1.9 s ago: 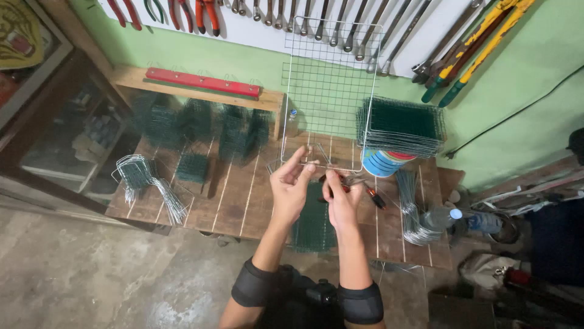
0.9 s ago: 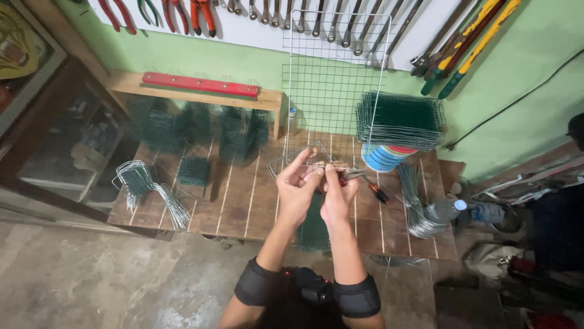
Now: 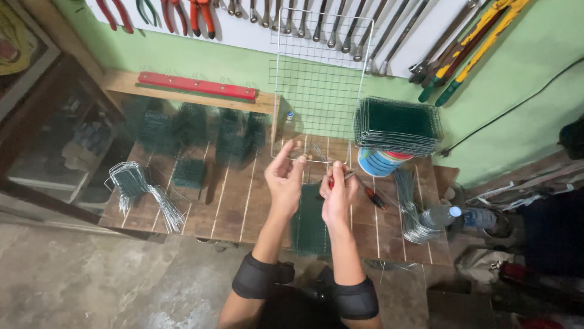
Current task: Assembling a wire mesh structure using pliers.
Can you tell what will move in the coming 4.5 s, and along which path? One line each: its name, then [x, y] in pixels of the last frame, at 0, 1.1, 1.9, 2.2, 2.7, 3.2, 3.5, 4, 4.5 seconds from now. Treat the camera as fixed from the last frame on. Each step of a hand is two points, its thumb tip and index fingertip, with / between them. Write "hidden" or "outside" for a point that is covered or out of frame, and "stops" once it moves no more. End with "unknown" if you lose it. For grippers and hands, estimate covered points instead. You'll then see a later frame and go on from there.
green wire mesh panel with silver frame: [318, 91] [315, 104] [312, 104] [314, 95] [311, 93] [313, 90] [312, 90] [317, 92] [320, 94]
red-handled pliers: [339, 179] [351, 180] [352, 182] [352, 182] [347, 182] stops
left hand: [304, 159]/[293, 140] [316, 167]/[307, 145] [324, 170]/[319, 153] [326, 173]/[323, 153] [323, 175]/[316, 151] [322, 171]/[316, 151] [322, 169]/[317, 153] [316, 171]/[314, 151] [313, 169]/[312, 152]
right hand: [338, 163]/[332, 173] [329, 176]/[334, 169] [336, 172]/[335, 171] [341, 169]/[342, 177] [336, 170]/[340, 176] [335, 169]/[338, 176] [333, 169]/[333, 173] [333, 170]/[331, 169] [329, 171]/[325, 171]

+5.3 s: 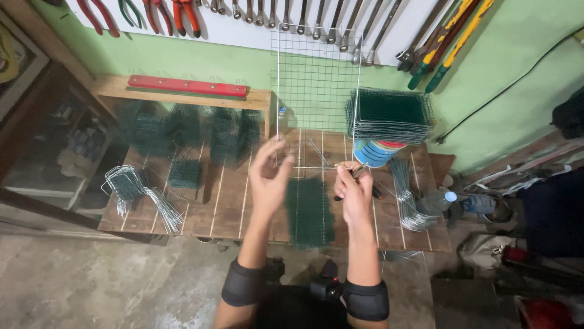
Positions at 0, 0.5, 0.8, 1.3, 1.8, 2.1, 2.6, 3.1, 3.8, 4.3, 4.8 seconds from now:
green wire mesh panel with silver frame: [317, 102] [263, 107] [263, 116] [264, 122] [264, 122] [272, 127] [274, 131] [279, 128] [283, 132] [279, 132] [284, 130]
red-handled pliers: [351, 179] [344, 174] [334, 187] [334, 183] [339, 184] [350, 186] [349, 183] [346, 181] [343, 180] [345, 185] [346, 186]
left hand: [289, 159]/[284, 142] [294, 162]/[285, 144] [302, 164]/[302, 145] [304, 178]/[302, 144] [307, 174]/[307, 154] [316, 172]/[317, 157] [315, 169]/[315, 157] [319, 170]/[318, 154] [321, 176]/[320, 159] [314, 173]/[318, 156] [314, 176]/[319, 157]
right hand: [341, 167]/[340, 168] [330, 165]/[346, 148] [313, 174]/[320, 164] [321, 170]/[322, 168] [324, 173]/[328, 173] [332, 173]/[348, 180] [330, 171]/[346, 177] [328, 174]/[344, 166] [328, 173]/[342, 169] [333, 173]/[338, 174] [334, 177]/[342, 180]

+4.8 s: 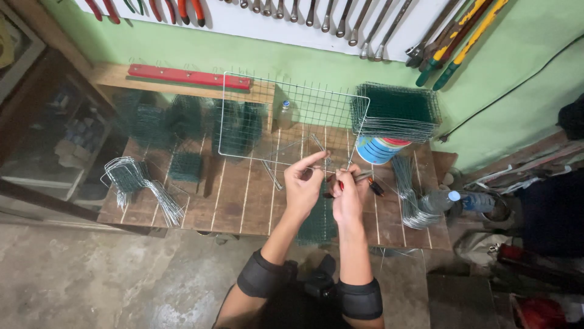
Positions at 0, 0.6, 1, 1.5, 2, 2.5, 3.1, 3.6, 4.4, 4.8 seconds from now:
green wire mesh panel with silver frame: [291, 123] [333, 124] [341, 118] [350, 113] [352, 121] [356, 119] [353, 119] [352, 128] [353, 125] [361, 128]
red-handled pliers: [351, 181] [383, 174] [377, 171] [384, 173] [386, 176] [385, 173] [379, 172] [382, 177] [379, 171] [382, 171]
left hand: [321, 170]/[326, 151] [326, 158]/[325, 142] [332, 154]/[338, 141] [349, 163]/[342, 135] [347, 161]/[340, 146] [350, 161]/[347, 143] [345, 161]/[346, 145] [351, 171]/[350, 150] [357, 163]/[353, 147] [361, 165]/[359, 149]
right hand: [339, 172]/[348, 175] [381, 163]/[384, 163] [362, 162]/[367, 153] [372, 162]/[375, 155] [368, 162]/[378, 174] [368, 163]/[379, 167] [362, 167]/[370, 165] [367, 169]/[376, 170] [361, 164]/[372, 158] [367, 163]/[379, 161]

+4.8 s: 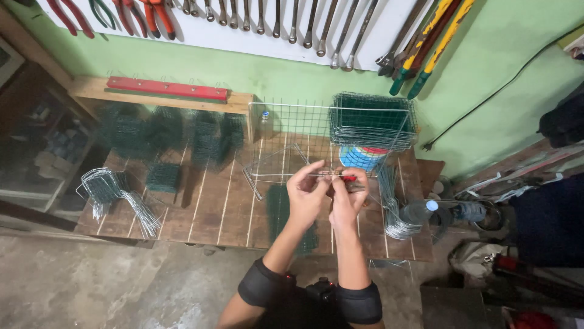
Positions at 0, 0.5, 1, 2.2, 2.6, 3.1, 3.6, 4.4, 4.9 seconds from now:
green wire mesh panel with silver frame: [327, 142] [327, 143] [326, 140] [345, 139] [349, 141] [352, 145] [350, 144] [354, 143] [347, 142]
left hand: [327, 178]/[325, 162] [327, 177]/[326, 161] [322, 179]/[318, 157] [309, 183]/[303, 157] [312, 181]/[304, 162] [317, 178]/[309, 168] [317, 180]/[303, 170] [322, 181]/[309, 164] [313, 178]/[299, 168]
right hand: [335, 176]/[346, 174] [339, 180]/[353, 181] [342, 177]/[349, 173] [333, 184]/[340, 175] [335, 183]/[339, 183] [334, 179]/[348, 191] [330, 180]/[339, 180] [330, 182]/[338, 182] [328, 179]/[331, 173]

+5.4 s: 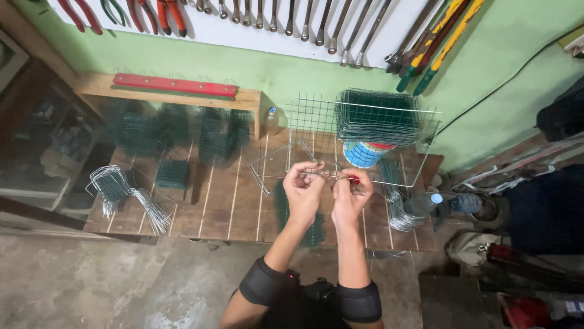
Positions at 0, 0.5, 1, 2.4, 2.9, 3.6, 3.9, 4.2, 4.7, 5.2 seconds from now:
green wire mesh panel with silver frame: [360, 143] [357, 146] [341, 145] [362, 134] [375, 139] [365, 135] [367, 140] [364, 136] [366, 137] [356, 134]
red-handled pliers: [354, 185] [342, 186] [341, 188] [342, 193] [341, 186] [342, 187] [339, 187] [334, 184] stops
left hand: [322, 176]/[316, 164] [314, 179]/[312, 156] [290, 195]/[289, 161] [301, 176]/[304, 167] [301, 174]/[305, 162] [307, 176]/[308, 159] [304, 176]/[305, 167] [304, 174]/[304, 166] [305, 180]/[303, 167] [306, 182]/[290, 187]
right hand: [341, 177]/[346, 173] [324, 177]/[332, 169] [323, 180]/[331, 173] [321, 179]/[330, 179] [322, 175]/[328, 176] [323, 173]/[335, 182] [319, 173]/[330, 183] [319, 175]/[323, 173] [318, 177]/[324, 175] [316, 179]/[324, 180]

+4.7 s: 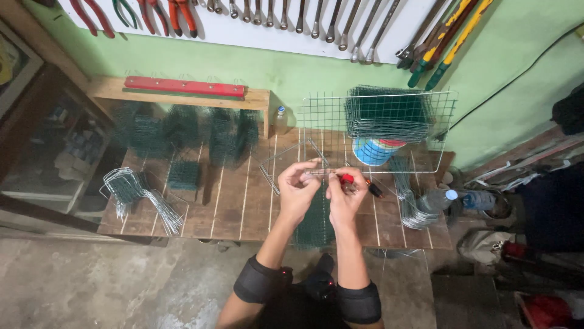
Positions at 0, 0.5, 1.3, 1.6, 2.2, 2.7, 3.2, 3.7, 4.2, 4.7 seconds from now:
green wire mesh panel with silver frame: [380, 134] [369, 131] [362, 122] [331, 110] [304, 103] [306, 104] [310, 101] [305, 99] [293, 95] [300, 103]
left hand: [318, 179]/[316, 166] [319, 181]/[303, 185] [320, 176]/[318, 155] [312, 172]/[311, 152] [309, 170]/[307, 152] [317, 173]/[312, 152] [323, 174]/[319, 159] [321, 172]/[319, 166] [322, 170]/[318, 164] [327, 172]/[323, 174]
right hand: [331, 175]/[337, 173] [328, 178]/[336, 178] [334, 172]/[342, 165] [337, 171]/[350, 156] [321, 183]/[325, 171] [326, 179]/[331, 169] [333, 175]/[344, 166] [331, 176]/[332, 173] [331, 172]/[333, 170] [337, 171]/[339, 174]

